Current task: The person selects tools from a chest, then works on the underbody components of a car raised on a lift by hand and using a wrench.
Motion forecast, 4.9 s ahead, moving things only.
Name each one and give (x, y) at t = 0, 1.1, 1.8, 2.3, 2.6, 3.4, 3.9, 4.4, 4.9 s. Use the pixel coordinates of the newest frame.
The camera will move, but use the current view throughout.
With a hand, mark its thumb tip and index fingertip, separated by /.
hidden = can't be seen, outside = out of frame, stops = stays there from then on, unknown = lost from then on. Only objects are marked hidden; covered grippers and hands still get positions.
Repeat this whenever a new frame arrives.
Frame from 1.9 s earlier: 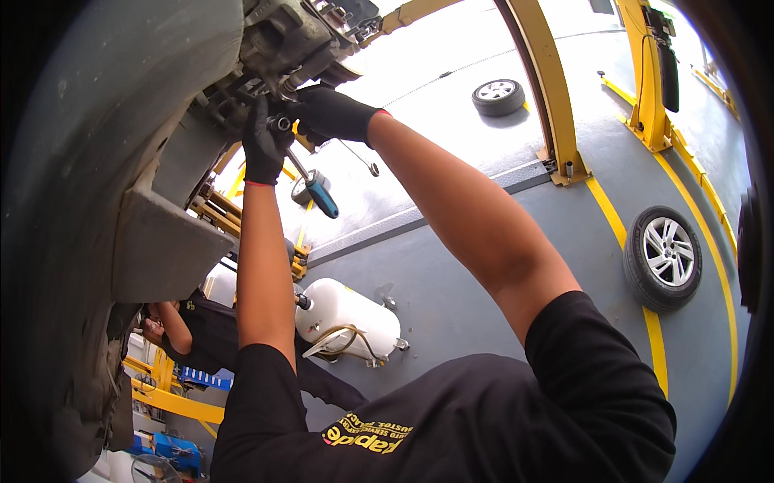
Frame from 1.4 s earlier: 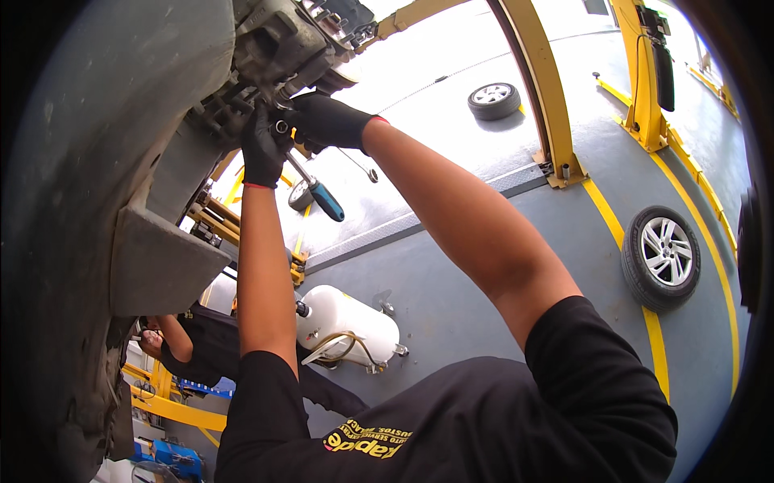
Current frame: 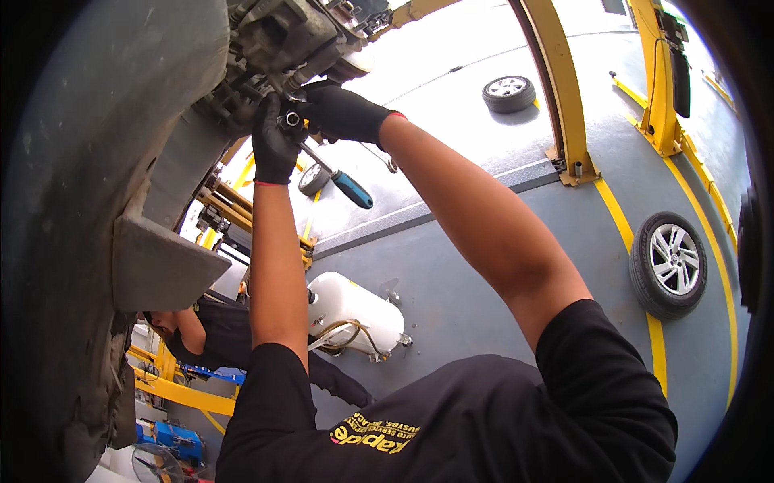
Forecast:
ratchet wrench with blue-black handle: (329, 169) (337, 162) (335, 167) (333, 171) (329, 169) (474, 321) (549, 393) (494, 381) (515, 395)
silver combination wrench: (353, 133) (358, 131) (354, 137) (358, 133) (358, 137) (466, 311) (548, 384) (494, 374) (515, 384)
left hand: (264, 94)/(290, 91) (257, 88)/(292, 88) (259, 98)/(285, 93) (277, 94)/(296, 85) (274, 89)/(291, 89) (377, 276)/(383, 273) (318, 308)/(314, 310) (313, 312)/(310, 312) (319, 317)/(317, 320)
right hand: (302, 118)/(305, 120) (311, 116)/(298, 112) (303, 127)/(298, 123) (300, 128)/(299, 124) (315, 128)/(310, 129) (457, 313)/(459, 317) (538, 383)/(543, 390) (486, 376)/(490, 381) (507, 383)/(509, 389)

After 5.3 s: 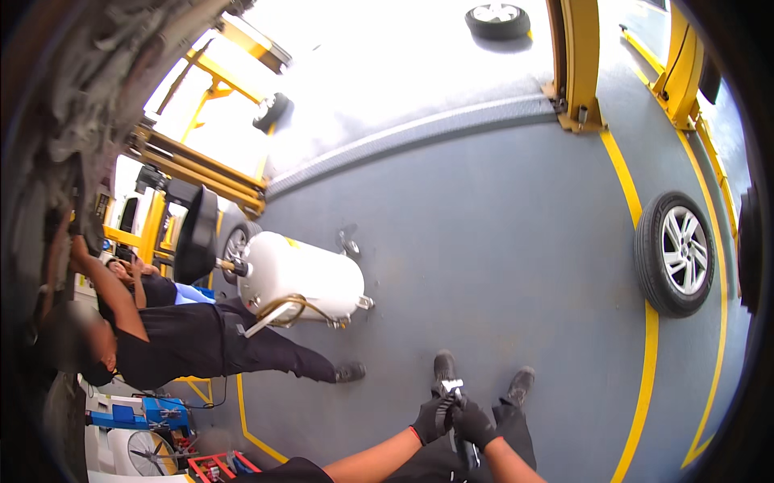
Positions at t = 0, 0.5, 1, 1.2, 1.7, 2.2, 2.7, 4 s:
ratchet wrench with blue-black handle: (460, 425) (489, 380) (385, 394) (335, 401) (30, 184) hidden hidden hidden
silver combination wrench: (461, 414) (494, 365) (402, 378) (299, 360) hidden hidden hidden hidden
left hand: (448, 397)/(458, 399) (483, 349)/(489, 345) (361, 347)/(386, 334) (292, 353)/(312, 317) unknown
right hand: (452, 413)/(451, 407) (480, 370)/(498, 354) (362, 325)/(347, 322) (234, 310)/(229, 278) unknown

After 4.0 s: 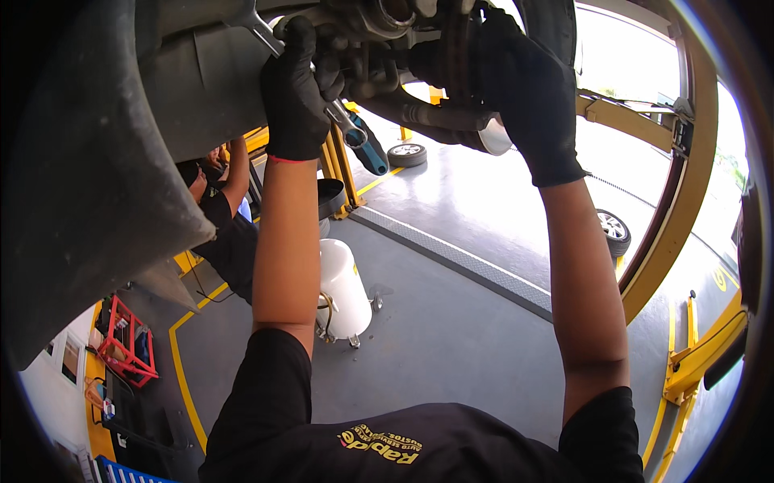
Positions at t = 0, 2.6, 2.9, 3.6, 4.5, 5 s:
ratchet wrench with blue-black handle: (345, 115) (375, 114) (349, 164) (406, 261) (584, 153) (578, 106)
silver combination wrench: (302, 75) (373, 76) (336, 127) (392, 228) (584, 131) (588, 90)
dark brake pad: hidden hidden (372, 93) (425, 216) (600, 124) (601, 95)
dark brake pad: hidden hidden hidden (300, 15) (642, 134) (608, 96)
left hand: (287, 31)/(304, 39) (408, 64)/(403, 76) (355, 102)/(352, 114) (399, 220)/(404, 228) (597, 119)/(597, 126) (601, 87)/(598, 92)

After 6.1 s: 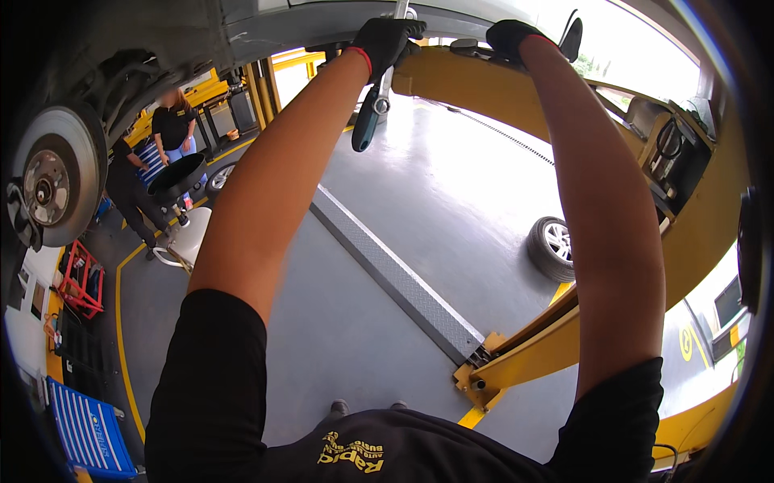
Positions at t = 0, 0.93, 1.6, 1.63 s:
ratchet wrench with blue-black handle: (377, 87) (136, 462) outside outside
silver combination wrench: (392, 54) (126, 469) outside outside
left hand: (419, 31)/(417, 43) (114, 459)/(112, 446) outside outside
right hand: (498, 47)/(499, 48) (133, 466)/(143, 464) outside outside

